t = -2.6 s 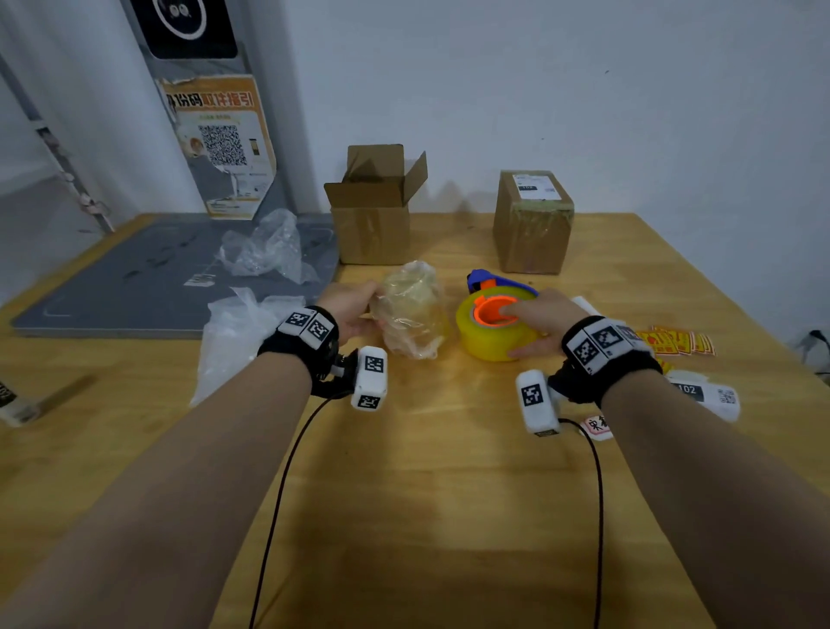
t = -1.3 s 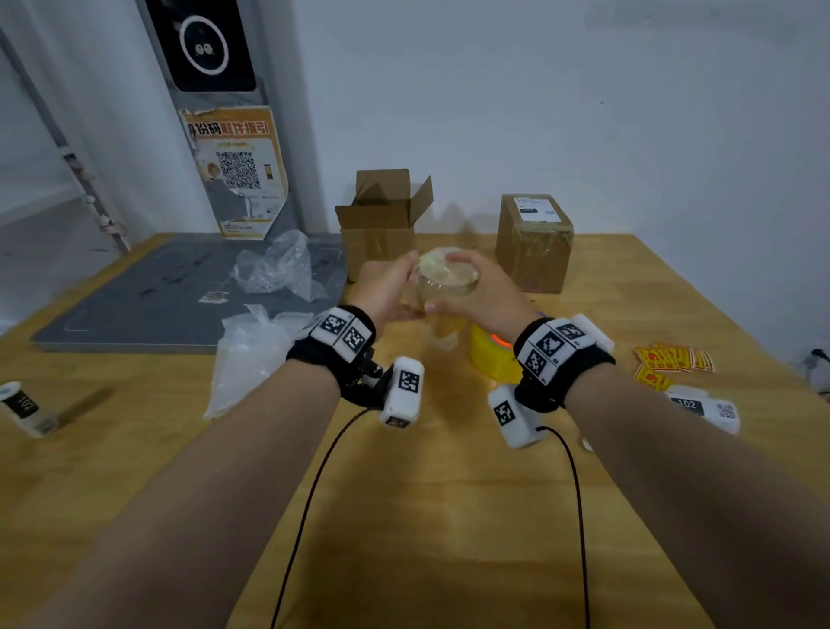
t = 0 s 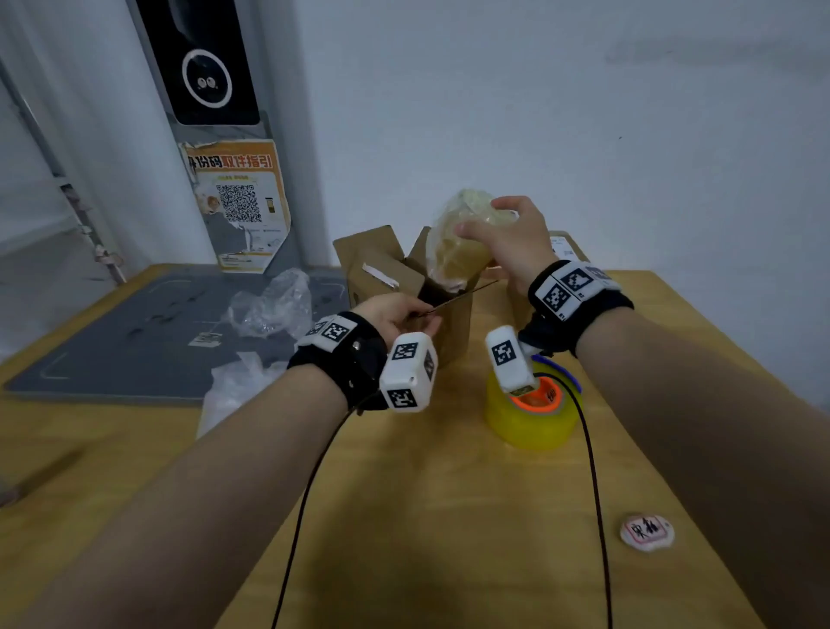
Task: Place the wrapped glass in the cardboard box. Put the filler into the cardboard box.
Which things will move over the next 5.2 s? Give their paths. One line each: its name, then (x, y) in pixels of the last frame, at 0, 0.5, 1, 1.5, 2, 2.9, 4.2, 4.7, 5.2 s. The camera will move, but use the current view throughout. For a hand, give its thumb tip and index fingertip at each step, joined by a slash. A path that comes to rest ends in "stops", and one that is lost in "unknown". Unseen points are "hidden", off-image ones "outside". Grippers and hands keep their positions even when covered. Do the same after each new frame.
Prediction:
plastic-wrapped glass: (462, 239) (467, 264) (463, 273) (464, 272) (438, 285) hidden hidden hidden hidden
cardboard box with printed Chinese characters: (421, 301) (428, 336) (415, 341) (408, 345) (412, 346) (417, 341) (440, 344) stops
white bubble wrap sheet: (236, 389) (236, 389) (236, 389) (236, 389) (236, 389) (236, 389) (412, 223) (448, 279) (401, 277)
left hand: (432, 313)/(431, 313) (402, 263)/(414, 248) (350, 314)/(359, 298) (385, 323)/(396, 317) (392, 338)/(386, 317) (418, 339)/(407, 315) (375, 223)/(383, 190) (454, 203)/(467, 194) (369, 262)/(359, 254)
right hand: (454, 223)/(487, 204) (463, 253)/(495, 235) (459, 262)/(488, 241) (458, 265)/(495, 247) (433, 291)/(448, 251) (409, 295)/(400, 287) (465, 246)/(469, 226) (474, 211)/(468, 201) (414, 316)/(422, 320)

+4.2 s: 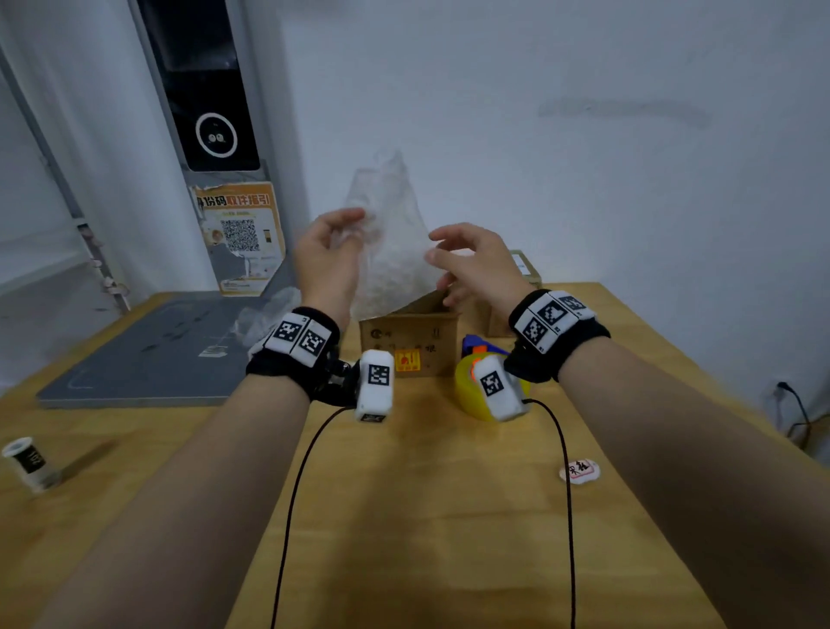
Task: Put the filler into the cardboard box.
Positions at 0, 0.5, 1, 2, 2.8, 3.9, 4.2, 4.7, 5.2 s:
white bubble wrap sheet: (388, 240) (419, 274) (381, 279) (412, 278) (412, 301) (398, 301) (398, 301) (398, 301) hidden
crumpled clear plastic bag: (265, 319) (265, 319) (265, 319) (265, 319) (265, 319) (277, 310) (276, 319) (391, 243) (411, 296)
left hand: (360, 239)/(365, 216) (418, 225)/(428, 219) (356, 273)/(348, 268) (378, 293)/(392, 281) (397, 313)/(379, 335) (305, 326)/(312, 325) (312, 347)/(288, 353) (374, 264)/(386, 256) (404, 337)/(403, 331)
right hand: (425, 253)/(428, 240) (434, 230)/(429, 223) (393, 313)/(400, 319) (413, 311)/(430, 329) (412, 311)/(427, 330) (400, 321)/(407, 325) (401, 329)/(409, 328) (406, 342)/(411, 320) (434, 311)/(436, 300)

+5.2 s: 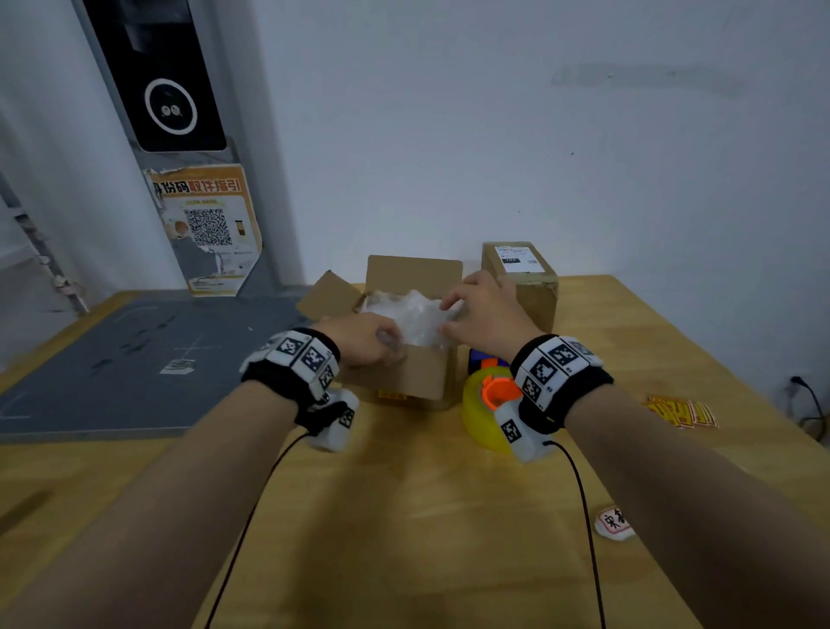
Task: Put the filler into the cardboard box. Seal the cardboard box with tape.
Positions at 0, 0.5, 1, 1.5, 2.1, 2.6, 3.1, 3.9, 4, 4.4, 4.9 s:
cardboard box with printed Chinese characters: (412, 361) (379, 363) (384, 364) (391, 368) (401, 377) (394, 377) (392, 380) (392, 379) stops
crumpled clear plastic bag: (412, 315) (379, 302) (379, 302) (379, 302) (387, 325) (381, 321) (382, 326) (391, 332) stops
left hand: (402, 357)/(401, 347) (392, 339)/(385, 357) (364, 364)/(389, 348) (315, 356)/(329, 340) (389, 391)/(377, 355) (399, 396)/(381, 350) (409, 399)/(383, 375) (317, 298)/(367, 326) (306, 300)/(364, 329) (342, 349)/(354, 335) (356, 340)/(310, 305)
right hand: (438, 324)/(440, 309) (380, 377)/(370, 372) (454, 338)/(413, 320) (395, 349)/(408, 354) (398, 328)/(396, 334) (381, 334)/(411, 360) (380, 344)/(404, 346) (451, 282)/(424, 313) (455, 294)/(417, 335) (446, 384)/(424, 346) (427, 340)/(446, 291)

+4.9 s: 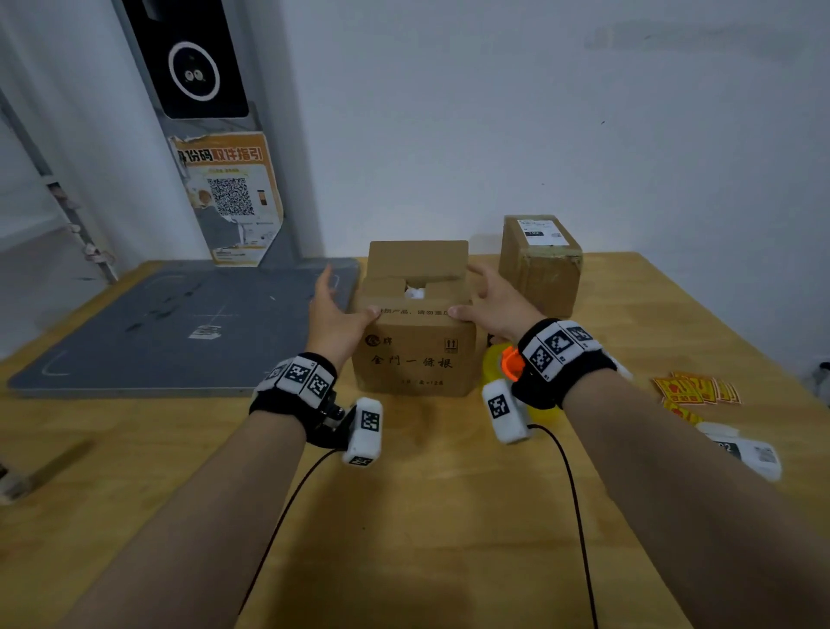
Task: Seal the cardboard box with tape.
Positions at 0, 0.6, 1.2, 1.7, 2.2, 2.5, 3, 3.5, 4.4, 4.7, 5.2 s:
cardboard box with printed Chinese characters: (415, 340) (417, 338) (413, 348) (448, 454) (487, 422) (493, 406) (488, 404) (490, 407) (505, 418) stops
blue and orange tape dispenser with tape roll: (511, 368) (511, 368) (511, 368) (511, 368) (511, 368) (565, 361) (551, 353) (596, 299) (550, 321) stops
left hand: (378, 308)/(333, 273) (381, 228)/(369, 230) (392, 324)/(384, 295) (428, 389)/(416, 373) (478, 368)/(463, 349) (484, 348)/(463, 347) (482, 347)/(453, 337) (479, 352)/(458, 337) (443, 277)/(463, 311) (456, 316)/(456, 321) (454, 322)/(458, 335)
right hand: (449, 309)/(469, 261) (450, 311)/(463, 289) (455, 340)/(454, 324) (505, 392)/(514, 413) (546, 376)/(552, 388) (569, 347)/(573, 357) (547, 350)/(567, 344) (610, 311)/(651, 289) (599, 302)/(586, 237) (601, 306)/(589, 244) (569, 319)/(586, 303)

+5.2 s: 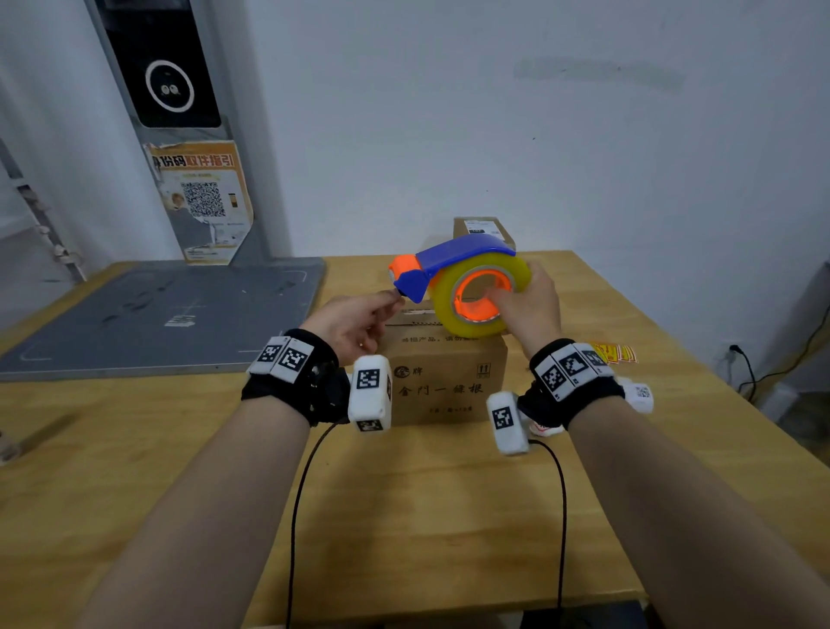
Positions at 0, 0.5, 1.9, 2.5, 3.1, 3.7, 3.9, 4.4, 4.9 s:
cardboard box with printed Chinese characters: (442, 366) (442, 366) (442, 366) (442, 366) (427, 369) stops
blue and orange tape dispenser with tape roll: (477, 289) (467, 286) (488, 285) (488, 284) (472, 282) (543, 276) (578, 278) (563, 315) (555, 305)
left hand: (399, 291)/(403, 304) (378, 305)/(381, 309) (371, 349)/(370, 361) (375, 326)/(367, 337) (399, 335)/(387, 297) stops
right hand: (490, 289)/(500, 275) (493, 278)/(498, 253) (505, 281)/(515, 245) (497, 293)/(510, 266) (485, 283)/(498, 258) (570, 273)/(567, 236) (608, 279)/(607, 243) (591, 310)/(597, 282) (600, 301)/(592, 265)

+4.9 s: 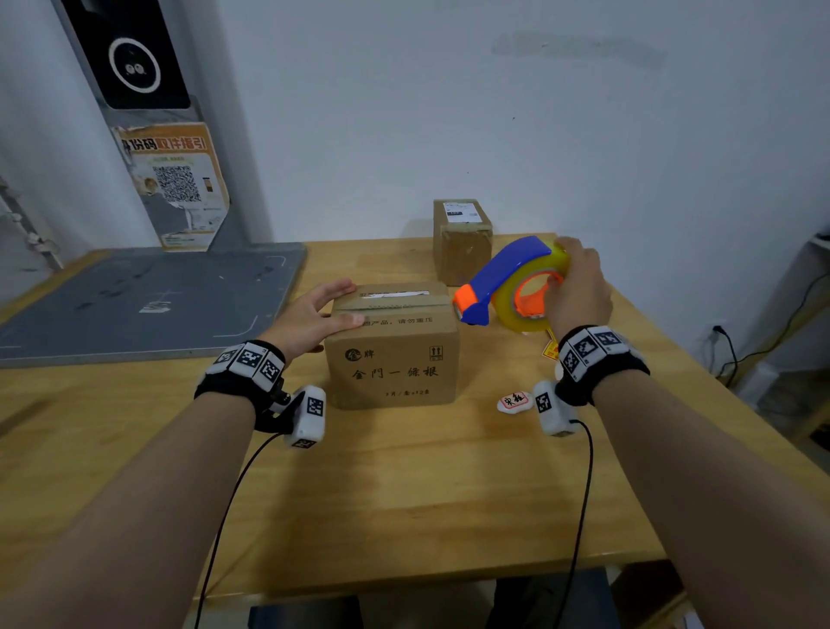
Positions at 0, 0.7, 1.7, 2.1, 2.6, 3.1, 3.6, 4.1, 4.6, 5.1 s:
cardboard box with printed Chinese characters: (393, 348) (392, 347) (392, 338) (376, 327) (390, 300) stops
blue and orange tape dispenser with tape roll: (528, 285) (511, 268) (530, 282) (538, 273) (478, 274) (479, 273) (471, 266) (466, 262) stops
left hand: (367, 314)/(358, 278) (368, 316)/(364, 285) (469, 343)/(455, 303) (386, 338)/(428, 296) (392, 306)/(395, 286) (374, 273)/(398, 260) (398, 238)/(412, 251) (398, 248)/(407, 251) (382, 250)/(403, 257) (385, 263)/(394, 270)
right hand: (567, 280)/(560, 244) (559, 257)/(534, 215) (552, 238)/(503, 234) (571, 273)/(557, 231) (492, 287)/(502, 243) (495, 282)/(504, 238) (487, 272)/(491, 228) (485, 269)/(488, 224) (483, 269)/(488, 223) (482, 268)/(489, 235)

